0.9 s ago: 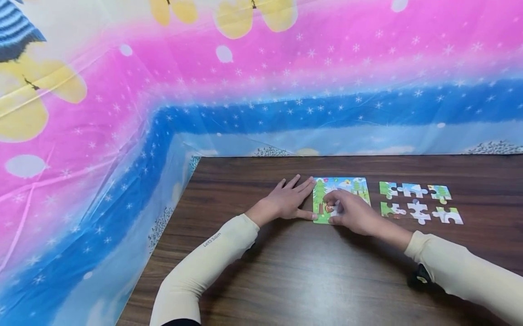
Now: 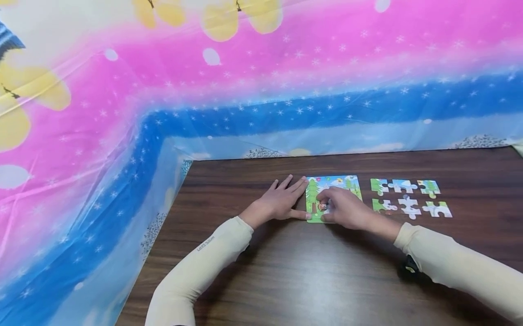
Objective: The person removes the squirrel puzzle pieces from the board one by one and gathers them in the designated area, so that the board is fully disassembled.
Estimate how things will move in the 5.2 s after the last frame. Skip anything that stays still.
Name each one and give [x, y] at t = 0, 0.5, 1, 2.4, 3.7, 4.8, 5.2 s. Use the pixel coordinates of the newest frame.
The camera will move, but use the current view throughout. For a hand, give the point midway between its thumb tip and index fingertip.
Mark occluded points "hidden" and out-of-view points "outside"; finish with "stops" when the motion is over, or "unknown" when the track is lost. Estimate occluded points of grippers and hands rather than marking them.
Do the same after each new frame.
green puzzle piece with brown acorn: [316, 214] [319, 211] [370, 216] [390, 235] stops
right hand: [312, 207] [313, 203] [359, 212] [332, 208] [325, 210] [326, 209] [332, 208]

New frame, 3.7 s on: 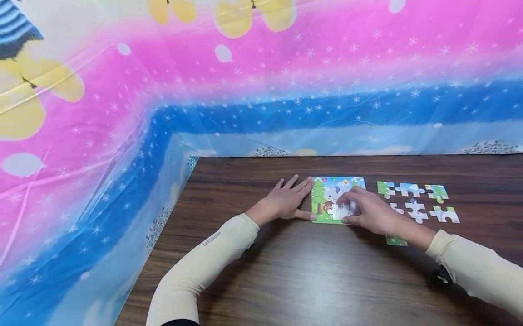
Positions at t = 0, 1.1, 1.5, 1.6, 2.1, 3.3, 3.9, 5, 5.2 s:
white squirrel body puzzle piece: [341, 212] [340, 213] [344, 211] [350, 212] [418, 226] [426, 239] stops
right hand: [331, 210] [332, 210] [338, 209] [345, 211] [408, 224] [385, 211] [350, 210] [346, 208] [346, 208]

